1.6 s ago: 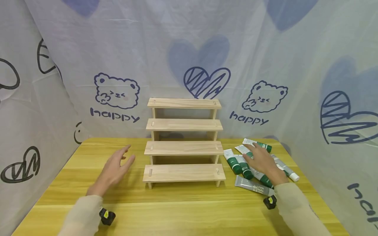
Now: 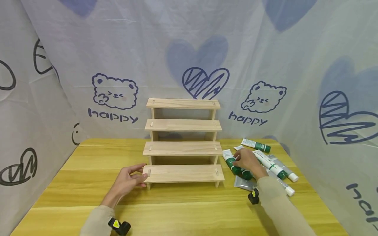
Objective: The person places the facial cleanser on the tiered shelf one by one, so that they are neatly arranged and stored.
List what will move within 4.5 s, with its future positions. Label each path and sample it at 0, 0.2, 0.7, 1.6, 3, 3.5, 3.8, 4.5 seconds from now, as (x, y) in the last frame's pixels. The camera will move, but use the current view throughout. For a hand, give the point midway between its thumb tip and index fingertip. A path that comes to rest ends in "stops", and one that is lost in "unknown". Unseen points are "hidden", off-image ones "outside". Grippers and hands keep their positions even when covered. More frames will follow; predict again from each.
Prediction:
white and green cleanser tube: (231, 162) (230, 161) (228, 161) (226, 152) (232, 112) (220, 102) (212, 100) (194, 93)
right hand: (230, 159) (229, 160) (226, 161) (224, 154) (231, 117) (219, 108) (212, 106) (194, 100)

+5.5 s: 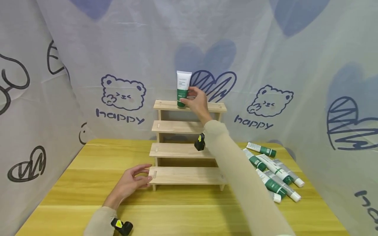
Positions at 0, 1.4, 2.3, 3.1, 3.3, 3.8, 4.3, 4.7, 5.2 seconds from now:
white and green cleanser tube: (182, 89) (173, 90) stops
right hand: (182, 95) (175, 96) (198, 108) (228, 144) (231, 151) (236, 160) (241, 165) (243, 167) (243, 168)

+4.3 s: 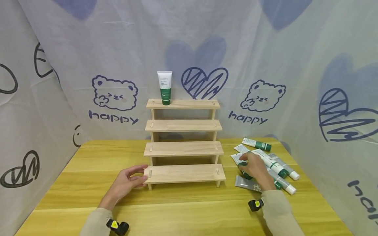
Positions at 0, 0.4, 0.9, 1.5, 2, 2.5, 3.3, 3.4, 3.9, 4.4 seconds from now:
white and green cleanser tube: (242, 166) (241, 166) (237, 165) (239, 164) (240, 161) (241, 157) (241, 132) (241, 128) (234, 116) (223, 106)
right hand: (236, 161) (238, 163) (238, 164) (237, 163) (239, 160) (239, 154) (240, 132) (240, 129) (234, 118) (223, 109)

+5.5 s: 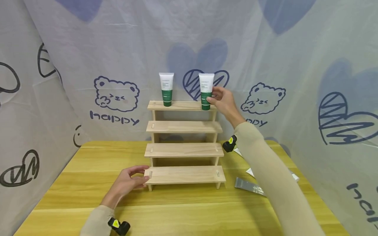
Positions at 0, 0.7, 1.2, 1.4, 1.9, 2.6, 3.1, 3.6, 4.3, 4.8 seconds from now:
white and green cleanser tube: (206, 92) (197, 89) (193, 90) (193, 90) (190, 90) stops
right hand: (207, 95) (198, 92) (194, 93) (193, 93) (191, 94) (191, 94) (190, 96) (185, 96) (188, 94) (188, 93)

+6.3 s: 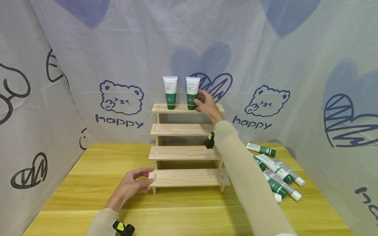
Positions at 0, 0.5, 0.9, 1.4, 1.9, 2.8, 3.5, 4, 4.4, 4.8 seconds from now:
white and green cleanser tube: (258, 163) (258, 163) (258, 163) (258, 163) (258, 163) (258, 163) (246, 160) stops
right hand: (193, 97) (193, 98) (196, 97) (218, 108) (239, 127) (250, 158) (244, 162) (245, 158) (244, 156) (244, 155)

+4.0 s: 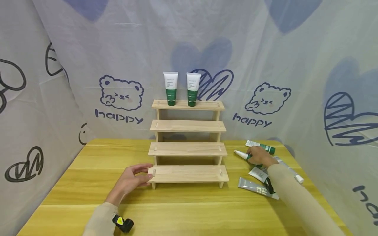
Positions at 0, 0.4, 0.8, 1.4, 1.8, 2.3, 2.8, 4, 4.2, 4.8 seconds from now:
white and green cleanser tube: (247, 157) (246, 155) (246, 155) (249, 145) (249, 139) (247, 127) (245, 115) (228, 96) (224, 94) (217, 91)
right hand: (244, 156) (244, 153) (243, 152) (246, 143) (246, 137) (244, 126) (243, 114) (227, 98) (224, 96) (218, 93)

